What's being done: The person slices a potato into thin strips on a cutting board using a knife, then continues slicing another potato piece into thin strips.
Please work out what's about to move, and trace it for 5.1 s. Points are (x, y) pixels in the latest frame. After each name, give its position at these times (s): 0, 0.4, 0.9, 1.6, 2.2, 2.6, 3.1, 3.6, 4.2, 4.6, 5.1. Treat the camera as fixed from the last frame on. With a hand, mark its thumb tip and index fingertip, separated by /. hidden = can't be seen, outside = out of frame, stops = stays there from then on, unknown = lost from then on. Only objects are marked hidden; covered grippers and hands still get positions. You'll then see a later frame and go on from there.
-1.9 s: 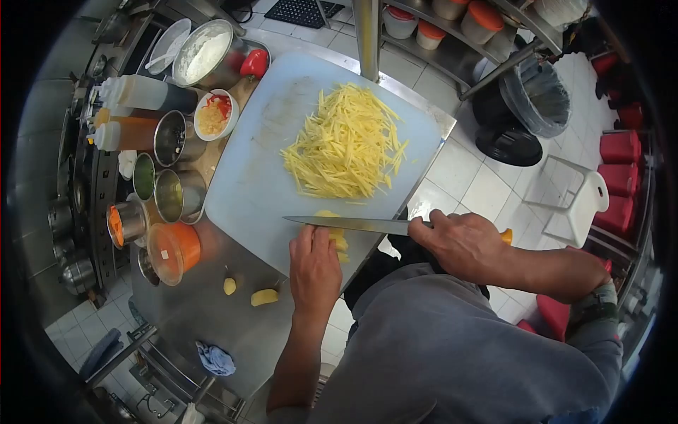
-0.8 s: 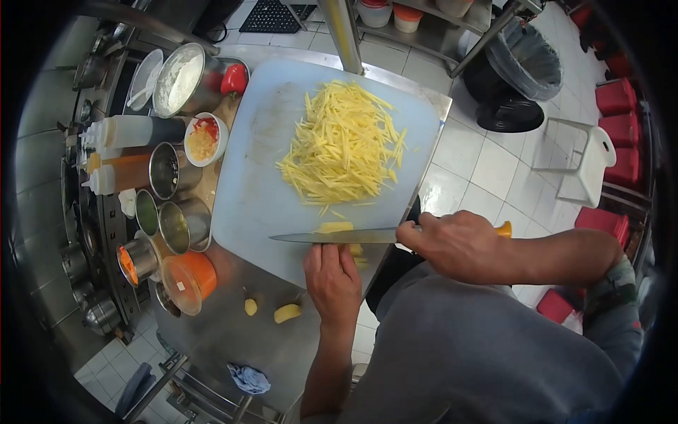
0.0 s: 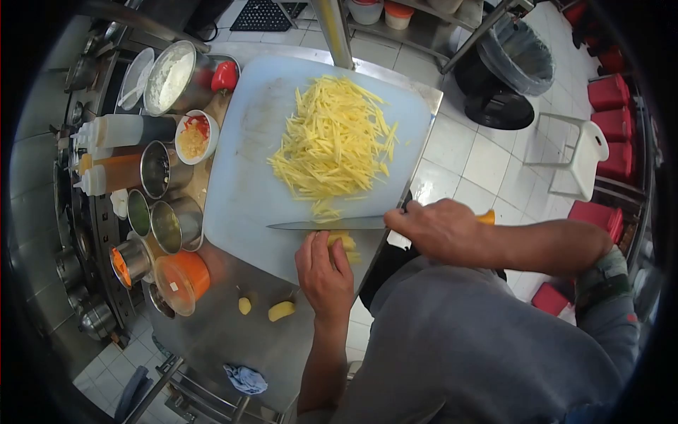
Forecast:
kitchen knife with orange handle: (369, 223) (367, 224) (361, 226) (360, 233) (358, 228) (362, 228) (360, 232) (357, 231) (364, 234) (367, 238) (360, 225)
left hand: (337, 240)/(326, 231) (337, 247)/(327, 239) (338, 243)/(327, 235) (335, 243)/(326, 235) (330, 256)/(323, 242) (329, 250)/(324, 237) (331, 256)/(324, 242) (329, 252)/(323, 240) stops
right hand: (416, 237)/(401, 223) (419, 245)/(402, 230) (408, 237)/(391, 225) (407, 244)/(393, 232) (402, 237)/(390, 226) (409, 238)/(393, 226) (405, 247)/(395, 234) (396, 241)/(385, 229) (405, 252)/(391, 237) (404, 253)/(392, 242) (401, 239)/(389, 226)

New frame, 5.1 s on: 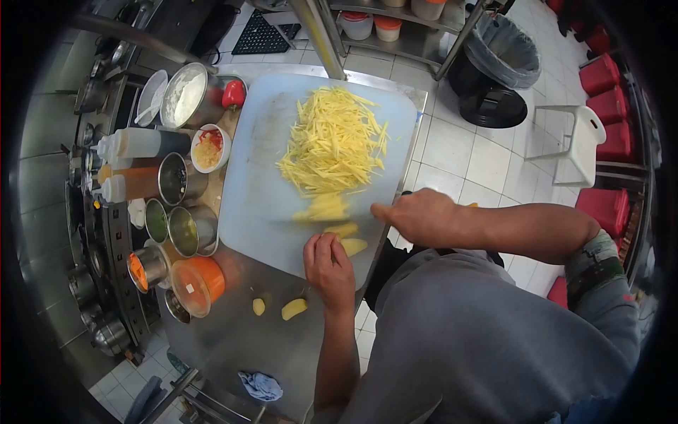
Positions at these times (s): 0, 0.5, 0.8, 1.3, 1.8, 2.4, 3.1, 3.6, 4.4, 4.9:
left hand: (334, 242)/(332, 237) (333, 242)/(331, 237) (330, 236)/(328, 230) (330, 242)/(328, 237) (328, 241)/(327, 236) (326, 241)/(326, 236) (327, 241)/(326, 237) (327, 240)/(326, 237) (325, 232)/(323, 228) (324, 233)/(323, 230)
right hand: (401, 226)/(389, 215) (415, 231)/(403, 221) (414, 228)/(399, 218) (407, 228)/(394, 218) (403, 229)/(390, 219) (418, 231)/(399, 216) (405, 232)/(397, 223) (400, 230)/(392, 220) (403, 221)/(392, 210) (400, 225)/(389, 215)

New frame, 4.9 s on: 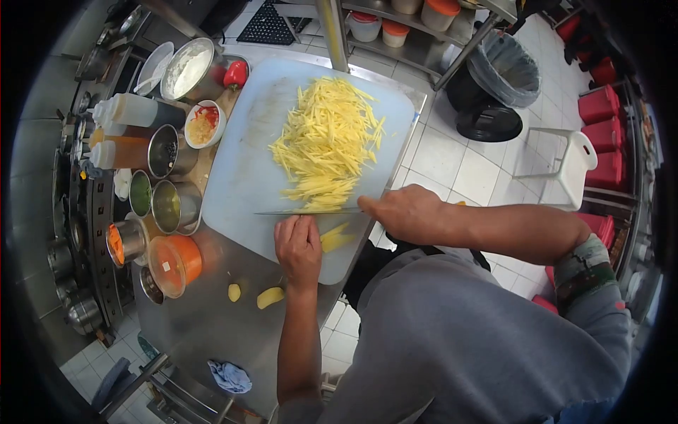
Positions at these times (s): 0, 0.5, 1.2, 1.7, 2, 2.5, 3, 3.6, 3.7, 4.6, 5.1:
kitchen knife with orange handle: (352, 211) (347, 212) (348, 211) (364, 216) (356, 217) (358, 218) (353, 221) (360, 220) (343, 222) (355, 224) (358, 226)
stack of potato slices: (329, 234) (330, 236) (335, 236) (326, 223) (323, 223) (323, 222) (319, 226) stops
left hand: (309, 221)/(309, 217) (309, 225)/(309, 221) (325, 248)/(322, 240) (323, 230)/(322, 223) (322, 228)/(320, 222) (320, 228)/(319, 221) (317, 233)/(317, 227) (318, 233)/(316, 229) (317, 234)/(315, 231) (319, 240)/(318, 237) (318, 240)/(318, 237)
right hand: (387, 219)/(377, 209) (387, 223)/(374, 211) (377, 215)/(369, 207) (412, 224)/(395, 214) (395, 225)/(382, 214) (395, 228)/(384, 217) (393, 226)/(383, 217) (389, 231)/(379, 220) (381, 232)/(369, 222) (390, 238)/(379, 228) (393, 236)/(383, 226)

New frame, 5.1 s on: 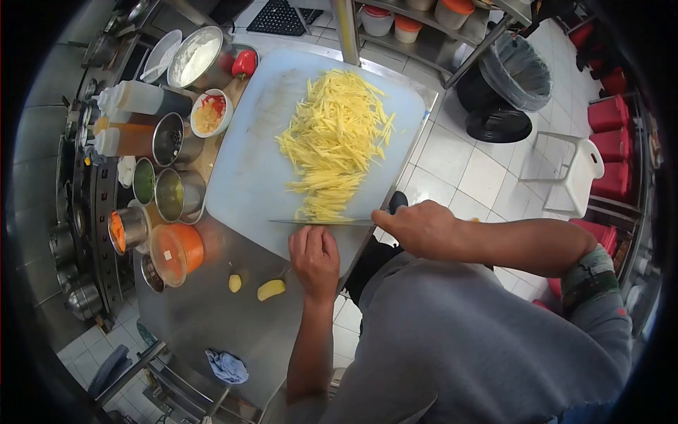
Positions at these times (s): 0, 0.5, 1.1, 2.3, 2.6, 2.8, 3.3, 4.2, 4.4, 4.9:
kitchen knife with orange handle: (363, 223) (355, 226) (346, 224) (338, 161) (360, 128) (372, 137) (462, 136) (455, 160) (392, 220) (367, 207)
small peeled potato piece: (234, 283) (234, 283) (234, 283) (234, 283) (234, 283) (234, 283) (234, 283) (234, 281) (241, 272) (317, 235)
left hand: (322, 234)/(321, 231) (322, 235)/(322, 232) (322, 232)/(322, 229) (255, 193)/(240, 185) (276, 167)/(262, 153) (393, 161)/(387, 128) (273, 167)/(265, 144) (238, 282)/(226, 270) (250, 274)/(235, 260) (322, 245)/(314, 237)
right hand: (397, 235)/(388, 223) (390, 240)/(380, 227) (384, 236)/(376, 225) (374, 173)/(353, 161) (409, 153)/(391, 131) (410, 151)/(395, 125) (496, 159)/(492, 157) (487, 200)/(472, 189) (438, 234)/(432, 226) (407, 221)/(403, 208)

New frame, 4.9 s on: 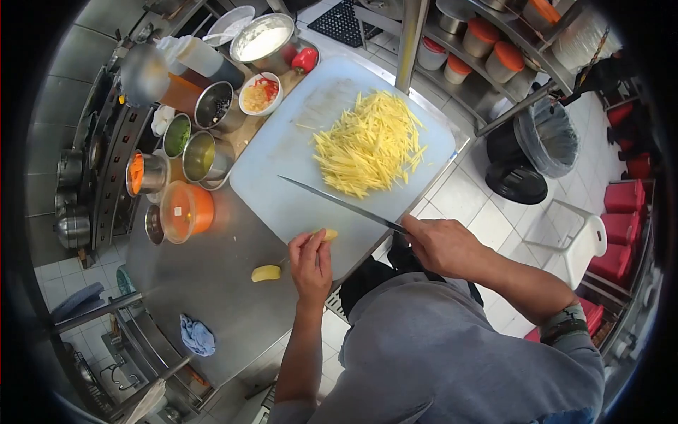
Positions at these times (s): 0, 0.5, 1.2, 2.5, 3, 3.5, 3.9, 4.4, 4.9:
kitchen knife with orange handle: (381, 220) (398, 255) (392, 256) (379, 256) (368, 245) (385, 258) (369, 242) (366, 247) (388, 262)
small peeled potato piece: (327, 234) (337, 237) (337, 239) (335, 243) (336, 243) (336, 241) (338, 245) (331, 246) (331, 250)
left hand: (329, 244)/(325, 235) (334, 248)/(334, 243) (334, 250)/(332, 245) (330, 251)/(328, 245) (332, 249)/(330, 244) (332, 250)/(329, 246) (333, 251)/(327, 243) (325, 250)/(321, 245) (325, 259)/(320, 254)
right hand: (413, 243)/(413, 230) (442, 276)/(429, 263) (432, 279)/(423, 265) (420, 276)/(408, 263) (402, 264)/(393, 254) (426, 278)/(417, 266) (404, 258)/(388, 245) (400, 262)/(389, 249) (431, 279)/(421, 267)

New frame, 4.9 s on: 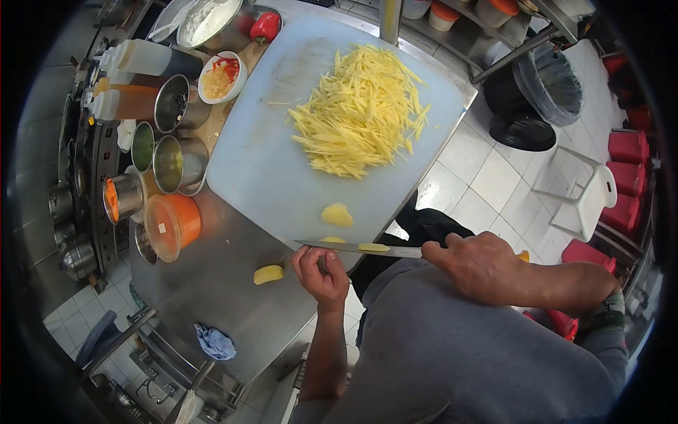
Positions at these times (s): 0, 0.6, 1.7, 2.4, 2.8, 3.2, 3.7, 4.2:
kitchen knife with orange handle: (400, 251) (398, 252) (393, 255) (391, 255) (371, 245) (391, 254) (361, 239) (389, 252)
right hand: (451, 266)/(439, 253) (445, 268)/(435, 257) (441, 270)/(430, 258) (439, 270)/(433, 261) (415, 259)/(406, 247) (438, 269)/(432, 258) (400, 251)/(391, 240) (433, 265)/(429, 255)

